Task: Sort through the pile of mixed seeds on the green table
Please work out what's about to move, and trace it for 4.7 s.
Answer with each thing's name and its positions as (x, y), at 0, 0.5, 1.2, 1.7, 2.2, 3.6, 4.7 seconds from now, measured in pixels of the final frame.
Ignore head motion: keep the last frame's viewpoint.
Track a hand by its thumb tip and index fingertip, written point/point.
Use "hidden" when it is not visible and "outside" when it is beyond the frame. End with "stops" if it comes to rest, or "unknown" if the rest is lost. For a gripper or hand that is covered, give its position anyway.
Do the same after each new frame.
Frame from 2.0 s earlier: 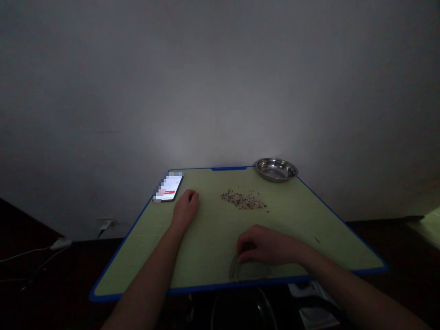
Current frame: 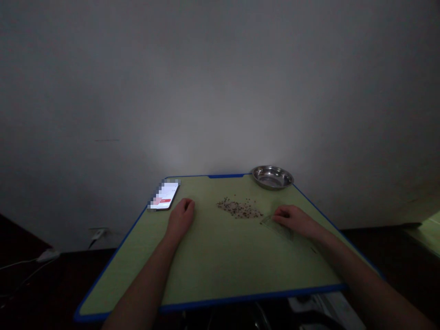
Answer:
clear plastic protractor: (276, 224) (276, 223) (277, 228) (274, 225) (258, 229) (272, 257) (245, 209)
right hand: (274, 217)/(278, 222) (269, 217)/(273, 221) (272, 220)/(275, 225) (267, 217)/(270, 221) (254, 221)/(256, 224) (268, 250)/(271, 258) (241, 208)/(240, 204)

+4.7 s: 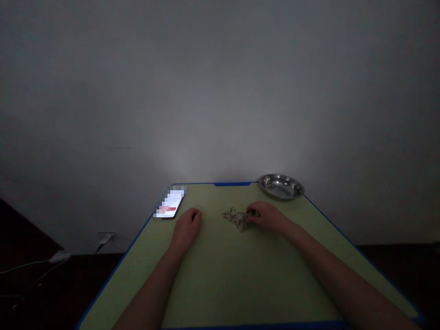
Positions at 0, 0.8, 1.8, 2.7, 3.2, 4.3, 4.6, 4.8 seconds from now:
clear plastic protractor: (253, 221) (252, 199) (222, 200) (211, 211) (236, 198) (210, 209) (208, 212) (207, 213)
pile of mixed seeds: (240, 218) (240, 219) (240, 219) (234, 219) stops
left hand: (200, 212)/(200, 217) (200, 213)/(200, 219) (199, 213)/(201, 219) (191, 208)/(191, 207) stops
right hand: (249, 220)/(247, 215) (249, 193)/(246, 190) (223, 197)/(221, 195) (210, 206)/(206, 204) (238, 195)/(233, 193) (210, 204)/(207, 202) (205, 208)/(202, 205) (203, 210)/(200, 208)

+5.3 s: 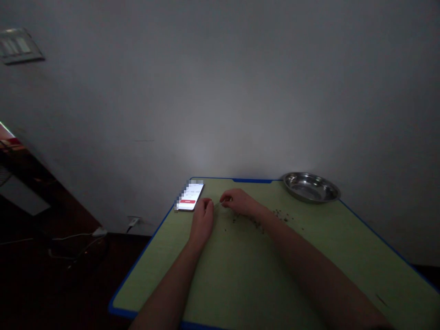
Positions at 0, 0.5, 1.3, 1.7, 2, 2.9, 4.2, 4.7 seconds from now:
clear plastic protractor: (225, 208) (225, 213) (223, 228) (242, 248) (260, 244) (281, 243) (282, 249) (277, 256)
right hand: (223, 205)/(220, 203) (223, 208)/(219, 206) (223, 222)/(219, 222) (242, 238)/(238, 238) (262, 236)/(260, 236) (280, 232)/(279, 234) (282, 237)/(281, 239) (277, 243)/(277, 245)

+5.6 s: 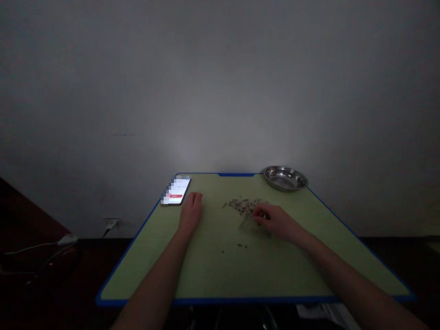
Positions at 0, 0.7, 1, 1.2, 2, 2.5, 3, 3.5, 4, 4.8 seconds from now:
clear plastic protractor: (254, 225) (232, 254) (239, 261) (243, 265) (252, 283) (224, 268) (231, 280) (251, 280) (300, 220) (270, 206)
right hand: (256, 218)/(255, 219) (230, 243)/(226, 242) (237, 248)/(234, 248) (241, 252)/(235, 251) (250, 267)/(245, 270) (226, 255)/(222, 256) (227, 264)/(222, 266) (247, 261)/(242, 263) (305, 214)/(298, 210) (273, 199)/(269, 199)

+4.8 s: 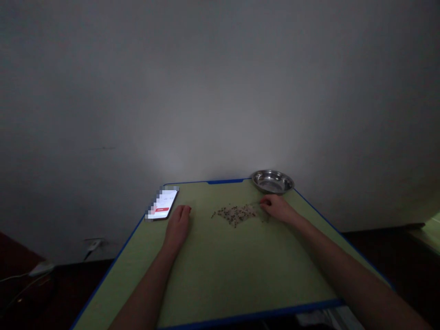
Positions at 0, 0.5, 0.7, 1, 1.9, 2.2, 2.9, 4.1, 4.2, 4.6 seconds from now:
clear plastic protractor: (260, 212) (246, 219) (253, 217) (252, 229) (256, 232) (254, 235) (253, 242) (245, 246) (245, 252) (246, 289)
right hand: (262, 205)/(259, 205) (251, 213)/(246, 211) (253, 211)/(251, 212) (252, 223)/(249, 226) (254, 225)/(252, 228) (252, 229)/(249, 231) (253, 233)/(250, 236) (243, 237)/(240, 239) (243, 242)/(240, 244) (244, 274)/(241, 277)

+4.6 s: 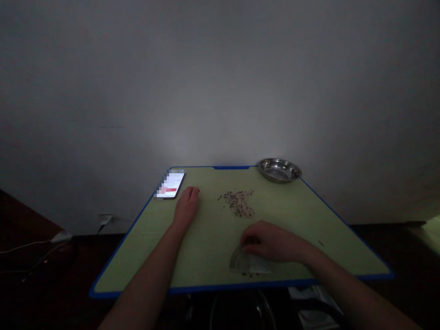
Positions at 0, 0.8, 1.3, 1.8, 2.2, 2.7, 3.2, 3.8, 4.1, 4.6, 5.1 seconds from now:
clear plastic protractor: (249, 262) (252, 270) (255, 226) (243, 200) (246, 191) (243, 177) (235, 178) (221, 198) (228, 199) (241, 185) (253, 201)
right hand: (247, 250)/(244, 252) (249, 259)/(246, 262) (256, 222)/(256, 227) (241, 196)/(240, 197) (243, 186)/(243, 186) (242, 172)/(240, 173) (235, 175)/(233, 175) (218, 192)/(212, 194) (227, 191)/(222, 193) (242, 181)/(239, 182) (252, 201)/(250, 204)

